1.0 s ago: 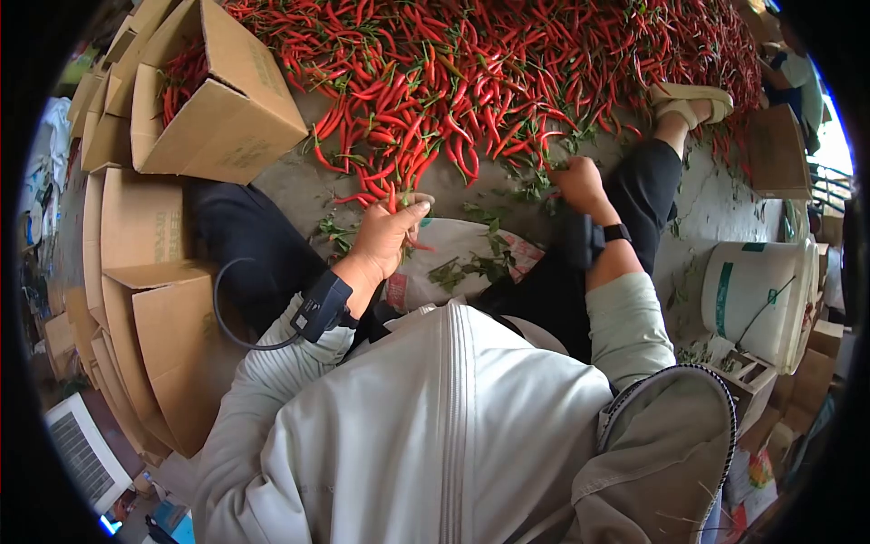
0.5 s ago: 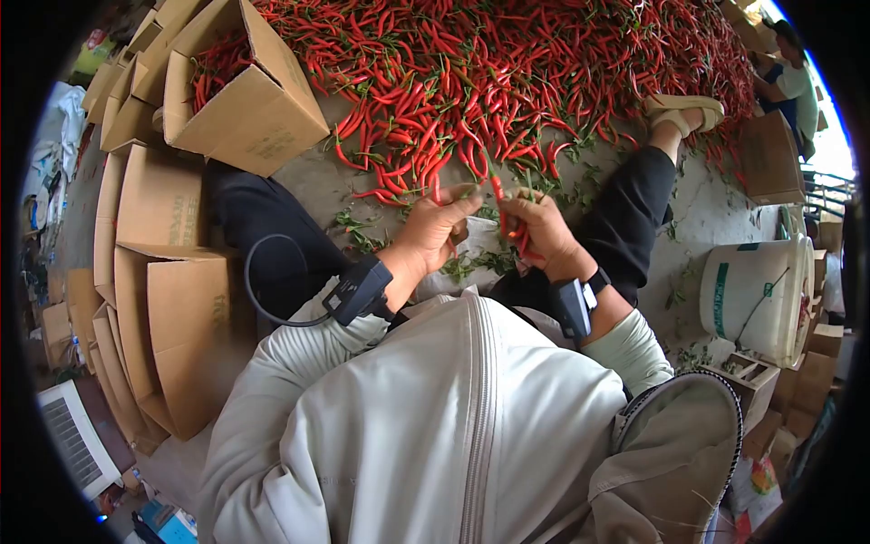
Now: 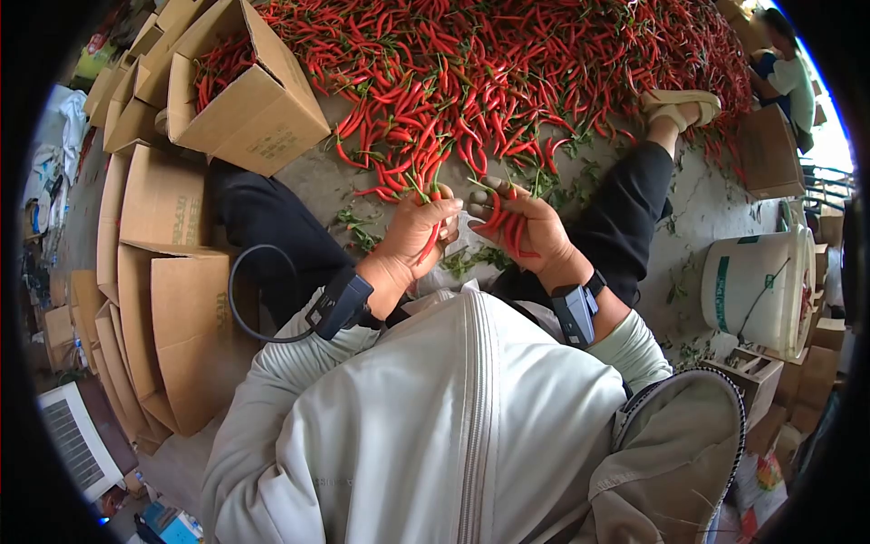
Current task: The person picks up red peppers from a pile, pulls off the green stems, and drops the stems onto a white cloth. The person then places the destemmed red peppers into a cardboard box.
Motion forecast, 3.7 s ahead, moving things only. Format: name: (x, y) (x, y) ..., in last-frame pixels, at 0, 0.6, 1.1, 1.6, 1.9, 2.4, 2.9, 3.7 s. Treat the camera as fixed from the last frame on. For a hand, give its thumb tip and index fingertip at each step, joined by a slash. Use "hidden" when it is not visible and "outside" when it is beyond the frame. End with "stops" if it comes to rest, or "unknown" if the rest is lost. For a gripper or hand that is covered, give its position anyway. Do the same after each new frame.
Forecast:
bunch of red peppers with green stems: (431, 220) (433, 223) (425, 241) (442, 248) (461, 225) (395, 176) hidden hidden
small bunch of red peppers: (508, 222) (498, 223) (625, 207) (645, 207) (656, 207) hidden hidden hidden
left hand: (455, 200)/(445, 204) (465, 213)/(465, 207) (453, 229)/(455, 226) (468, 239)/(466, 237) (491, 212)/(490, 206) (416, 175)/(407, 161) (199, 56)/(188, 49) (427, 139)/(429, 118)
right hand: (506, 195)/(489, 180) (494, 199)/(488, 186) (633, 175)/(632, 185) (808, 261)/(806, 257) (676, 171)/(667, 173) (474, 171)/(445, 168) (524, 186)/(510, 182) (492, 178)/(473, 150)

